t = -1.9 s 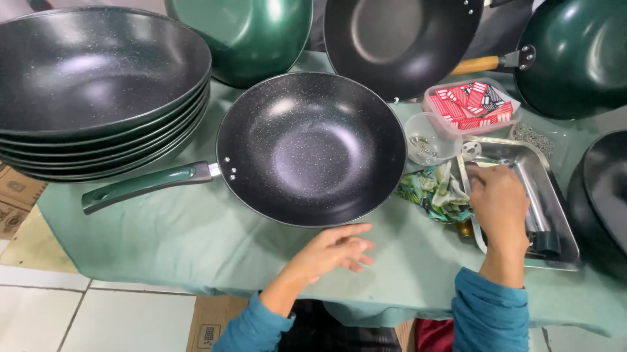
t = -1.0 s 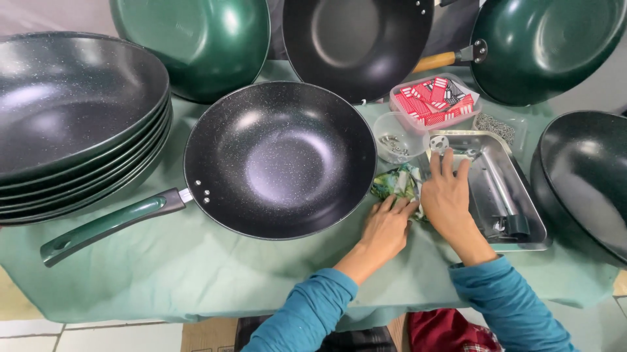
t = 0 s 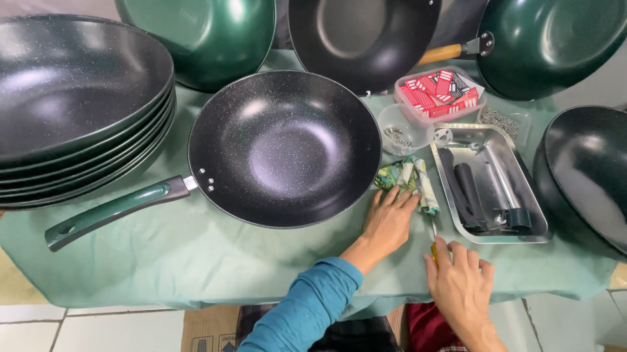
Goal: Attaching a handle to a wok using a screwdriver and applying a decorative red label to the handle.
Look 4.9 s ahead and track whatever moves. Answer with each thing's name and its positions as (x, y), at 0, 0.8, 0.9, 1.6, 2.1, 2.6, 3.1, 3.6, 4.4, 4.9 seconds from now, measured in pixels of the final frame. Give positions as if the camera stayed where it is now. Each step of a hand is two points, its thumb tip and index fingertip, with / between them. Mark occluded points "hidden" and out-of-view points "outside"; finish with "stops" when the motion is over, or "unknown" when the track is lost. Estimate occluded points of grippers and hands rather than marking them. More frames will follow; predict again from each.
black speckled wok with green handle: (284, 150) (284, 150) (284, 150) (284, 150) (284, 150) (293, 146) (287, 111) (295, 117) stops
screwdriver with amber handle: (435, 244) (448, 220) (396, 194) (250, 147) (256, 152) (263, 156) (288, 131) (290, 134) (271, 142) (270, 145)
left hand: (401, 217)/(418, 194) (368, 251)/(385, 231) (322, 253)/(339, 242) (197, 177)/(197, 172) (214, 200)/(220, 183) (238, 196)/(240, 185) (239, 183)/(231, 168) (229, 187)/(215, 164) (222, 189)/(189, 146) (223, 190)/(191, 149)
right hand: (430, 256)/(440, 239) (456, 242)/(449, 207) (408, 215)/(399, 187) (261, 150)/(252, 139) (266, 155)/(259, 147) (274, 160)/(264, 147) (300, 142)/(298, 128) (312, 149)/(305, 126) (300, 149)/(294, 130) (299, 151)/(292, 132)

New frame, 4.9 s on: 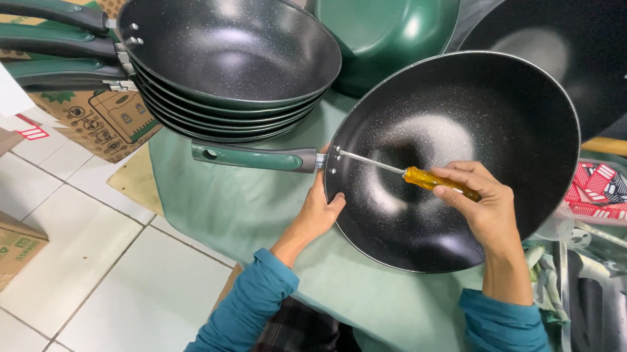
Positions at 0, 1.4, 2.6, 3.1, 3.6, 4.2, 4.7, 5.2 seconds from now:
right hand: (436, 192)/(436, 171) (442, 201)/(442, 170) (461, 192)/(459, 161) (461, 197)/(464, 165) (463, 198)/(469, 163) (466, 197)/(469, 172) (471, 184)/(469, 168) (468, 187)/(467, 170)

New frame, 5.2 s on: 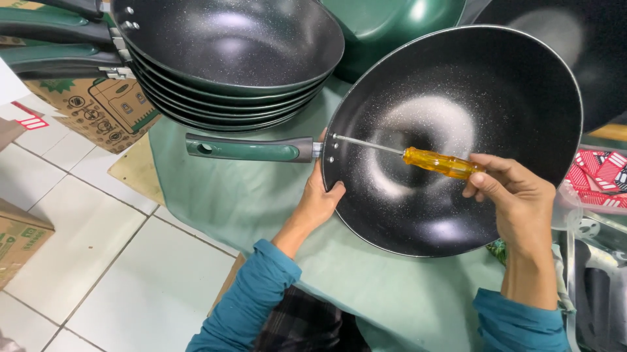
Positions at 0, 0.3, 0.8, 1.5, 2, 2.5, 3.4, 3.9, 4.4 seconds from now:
right hand: (473, 175)/(473, 157) (475, 175)/(473, 153) (473, 173)/(468, 157) (473, 179)/(478, 160) (476, 178)/(483, 144) (478, 163)/(471, 149) (473, 182)/(478, 152) (477, 171)/(476, 153) (473, 176)/(475, 155)

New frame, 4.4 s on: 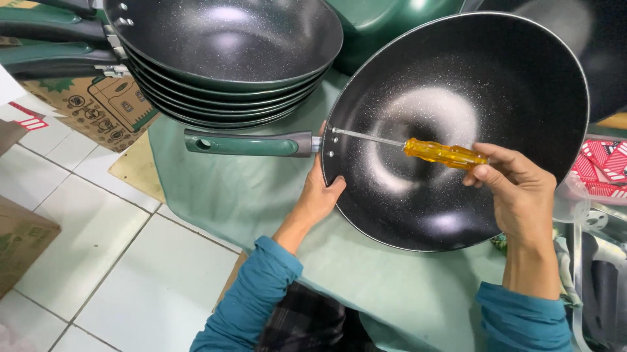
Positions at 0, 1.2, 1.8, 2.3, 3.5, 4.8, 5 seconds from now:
left hand: (341, 178)/(324, 126) (343, 179)/(325, 124) (342, 177)/(327, 125) (343, 178)/(328, 126) (341, 176)/(334, 157) stops

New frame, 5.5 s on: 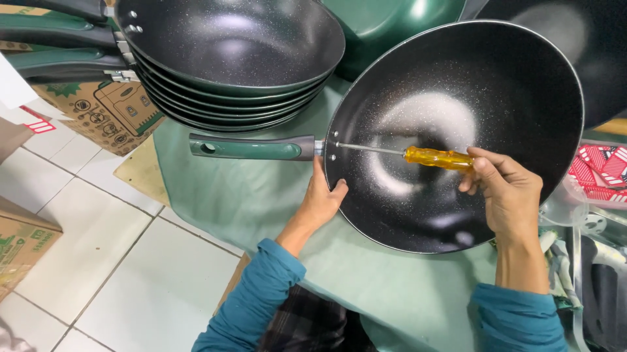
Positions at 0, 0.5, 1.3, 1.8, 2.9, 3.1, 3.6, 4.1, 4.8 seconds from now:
left hand: (342, 179)/(336, 159) (342, 179)/(336, 158) (342, 179)/(336, 157) (343, 180)/(337, 162) (342, 180)/(334, 150) (342, 180)/(336, 154) (343, 181)/(333, 148) (344, 180)/(334, 147) (344, 181)/(331, 141)
right hand: (476, 160)/(471, 151) (479, 166)/(476, 154) (480, 169)/(478, 154) (473, 170)/(476, 149) (478, 163)/(473, 152) (476, 165)/(475, 147) (477, 165)/(476, 149) (474, 171)/(477, 143) (479, 170)/(485, 137)

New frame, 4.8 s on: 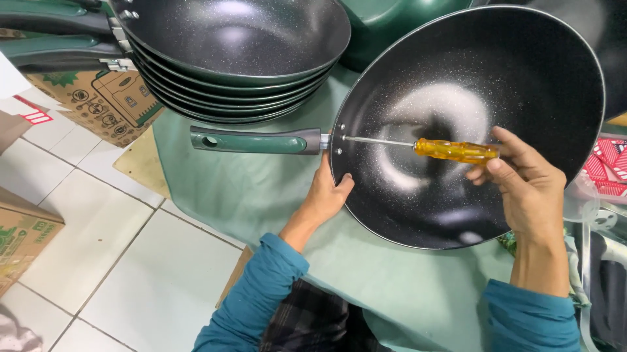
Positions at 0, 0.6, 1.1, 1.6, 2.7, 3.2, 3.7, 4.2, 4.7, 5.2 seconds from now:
black speckled wok with green handle: (462, 128) (460, 128) (456, 131) stops
screwdriver with amber handle: (419, 147) (419, 146) (417, 146) (416, 147) (415, 146) (417, 146) (416, 153) (411, 153) stops
left hand: (348, 175)/(335, 133) (348, 174)/(335, 130) (346, 173)/(344, 144) (346, 173)/(343, 144) (344, 175)/(340, 148) (342, 174)/(337, 146) (344, 175)/(339, 142) (343, 175)/(339, 144) (345, 174)/(337, 138) (345, 173)/(331, 133)
right hand: (489, 164)/(496, 130) (491, 161)/(498, 135) (485, 161)/(489, 145) (486, 147)/(478, 147) (477, 155)/(480, 135) (487, 150)/(483, 136) (487, 153)/(482, 139) (478, 164)/(476, 137) (481, 159)/(478, 148) (480, 170)/(477, 145)

